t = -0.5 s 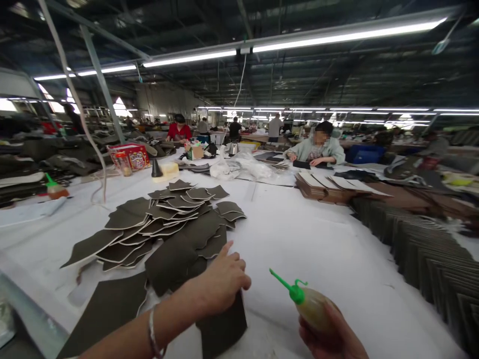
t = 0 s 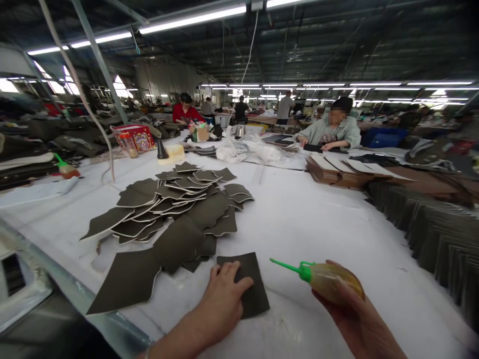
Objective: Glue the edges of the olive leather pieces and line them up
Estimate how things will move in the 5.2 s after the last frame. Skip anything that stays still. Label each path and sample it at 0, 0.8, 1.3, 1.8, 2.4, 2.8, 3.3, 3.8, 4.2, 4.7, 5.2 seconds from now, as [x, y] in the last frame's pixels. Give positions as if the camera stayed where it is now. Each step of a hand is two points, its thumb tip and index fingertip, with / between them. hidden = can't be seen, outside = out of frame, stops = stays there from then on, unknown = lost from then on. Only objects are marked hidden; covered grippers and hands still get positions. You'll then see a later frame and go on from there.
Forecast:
glue bottle with green nozzle: [333, 281] [328, 287] [323, 286] [326, 290] [302, 286] [302, 289] [304, 289] [305, 290] [295, 309] [294, 315] [301, 311]
olive leather piece: [243, 284] [232, 268] [232, 266] [232, 264] [229, 267] stops
left hand: [237, 300]/[253, 283] [242, 298]/[247, 276] [243, 293]/[247, 277] [242, 281]/[248, 278] [246, 278]/[255, 276] [248, 280]/[257, 273] [248, 282]/[257, 271] [248, 282]/[256, 271] [247, 282]/[257, 270] [248, 282]/[256, 268] [247, 282]/[259, 271]
right hand: [337, 276]/[330, 262] [327, 283]/[326, 264] [320, 280]/[321, 264] [320, 288]/[327, 267] [291, 289]/[298, 265] [290, 288]/[298, 267] [293, 286]/[302, 268] [294, 289]/[304, 272] [288, 301]/[296, 282] [286, 313]/[295, 289] [294, 306]/[302, 284]

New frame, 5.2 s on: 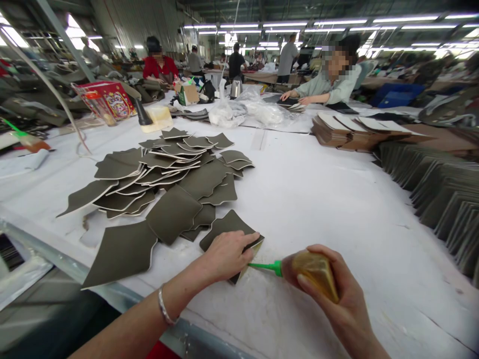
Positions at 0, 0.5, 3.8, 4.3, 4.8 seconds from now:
glue bottle with green nozzle: [309, 273] [320, 256] hidden hidden [391, 251]
olive leather piece: [232, 239] [230, 238] [350, 162] stops
olive leather piece: [235, 157] [235, 157] [235, 157] [259, 186] [260, 242]
olive leather piece: hidden hidden [250, 161] [268, 193] [269, 214]
left hand: [250, 248]/[261, 237] [250, 247]/[261, 237] [304, 166]/[303, 156] [263, 188]/[266, 185] [248, 233]/[249, 206]
right hand: [302, 269]/[310, 248] [309, 258]/[323, 240] unknown

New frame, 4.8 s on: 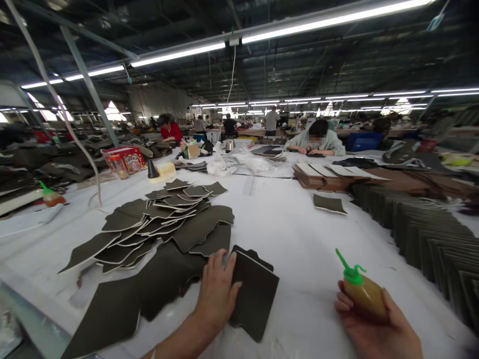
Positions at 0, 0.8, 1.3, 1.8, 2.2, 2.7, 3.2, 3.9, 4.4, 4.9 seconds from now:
glue bottle with green nozzle: [364, 296] [340, 296] [375, 315] [360, 329] [354, 341] [349, 347] [336, 340] [318, 331] [317, 337] [316, 328]
olive leather piece: [252, 294] [224, 310] [229, 304] [234, 299] [231, 306] [229, 308] [226, 303] [229, 307] stops
olive leather piece: [258, 260] [248, 248] stops
left hand: [236, 281]/[236, 253] [258, 349]/[263, 297] unknown
right hand: [380, 290]/[358, 277] [350, 286]/[340, 278] [394, 306]/[359, 296] [366, 329]/[348, 310] [356, 335]/[343, 306] [354, 343]/[339, 313] unknown

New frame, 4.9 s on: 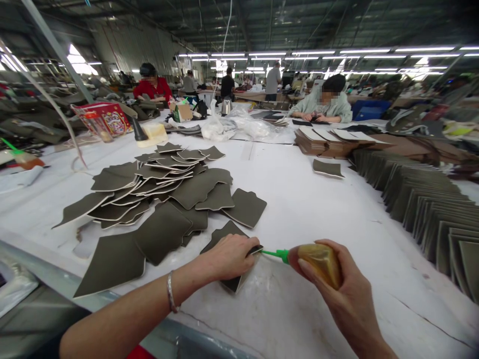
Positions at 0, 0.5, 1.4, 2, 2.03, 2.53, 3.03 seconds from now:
glue bottle with green nozzle: [315, 264] [307, 276] [307, 285] [310, 276] [313, 273] [309, 280] [306, 287]
right hand: [303, 261]/[314, 247] [301, 268]/[307, 257] [299, 281]/[305, 266] [302, 276]/[309, 259] [304, 274]/[312, 257] [304, 277]/[311, 258] [303, 278]/[308, 264]

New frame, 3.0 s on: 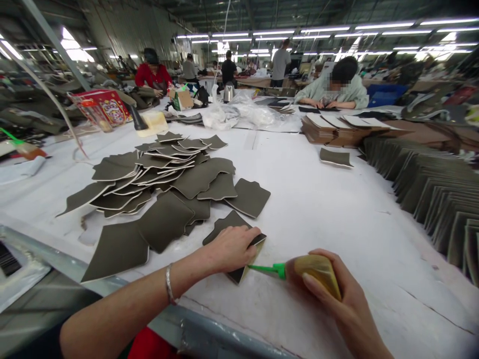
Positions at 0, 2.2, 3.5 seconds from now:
glue bottle with green nozzle: [311, 276] [408, 190] [388, 189]
olive leather piece: [234, 243] [312, 154] [348, 146]
left hand: [251, 246]/[260, 238] [308, 160]/[302, 159] [346, 159]/[343, 160]
right hand: [308, 268]/[313, 253] [409, 189]/[397, 184] [389, 184]/[391, 186]

